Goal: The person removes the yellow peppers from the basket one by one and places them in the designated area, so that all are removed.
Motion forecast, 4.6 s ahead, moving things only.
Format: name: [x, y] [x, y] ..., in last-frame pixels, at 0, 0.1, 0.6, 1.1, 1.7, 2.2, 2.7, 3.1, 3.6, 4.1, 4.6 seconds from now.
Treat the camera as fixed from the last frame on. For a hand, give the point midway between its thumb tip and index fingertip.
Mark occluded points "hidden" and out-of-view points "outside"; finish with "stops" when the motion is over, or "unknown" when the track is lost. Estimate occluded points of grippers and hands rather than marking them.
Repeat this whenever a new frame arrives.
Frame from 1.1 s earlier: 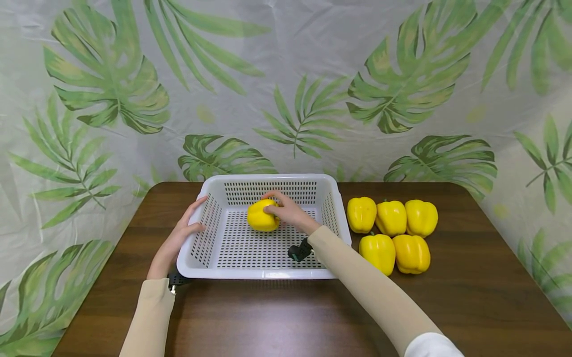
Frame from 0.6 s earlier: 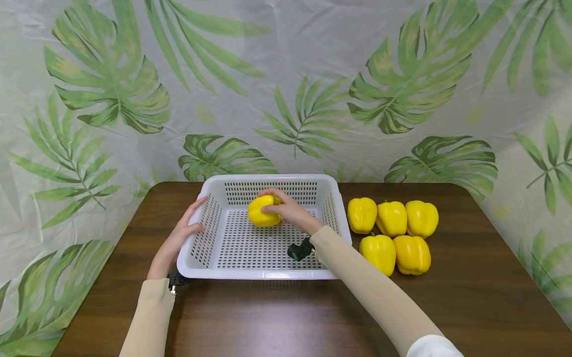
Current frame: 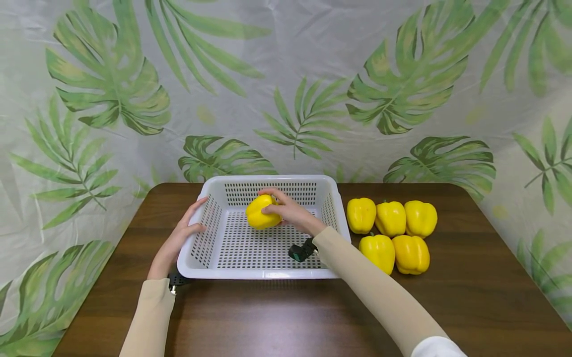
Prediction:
yellow bell pepper: [263, 212] [263, 213] [268, 213] [278, 210] [292, 210] [309, 210] [328, 207] [343, 211] [364, 215] [385, 220] [404, 227]
right hand: [264, 201] [264, 201] [272, 199] [281, 195] [294, 196] [314, 194] [335, 194] [349, 197] [370, 201] [391, 206] [410, 211]

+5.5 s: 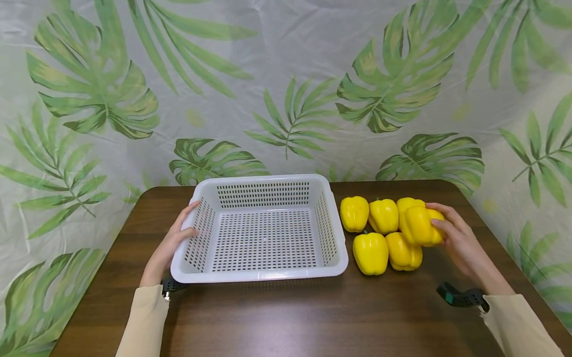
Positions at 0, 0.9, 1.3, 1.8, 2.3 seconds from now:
yellow bell pepper: [423, 227] [439, 238] [436, 245] [434, 248] [435, 250]
right hand: [431, 212] [445, 223] [441, 230] stops

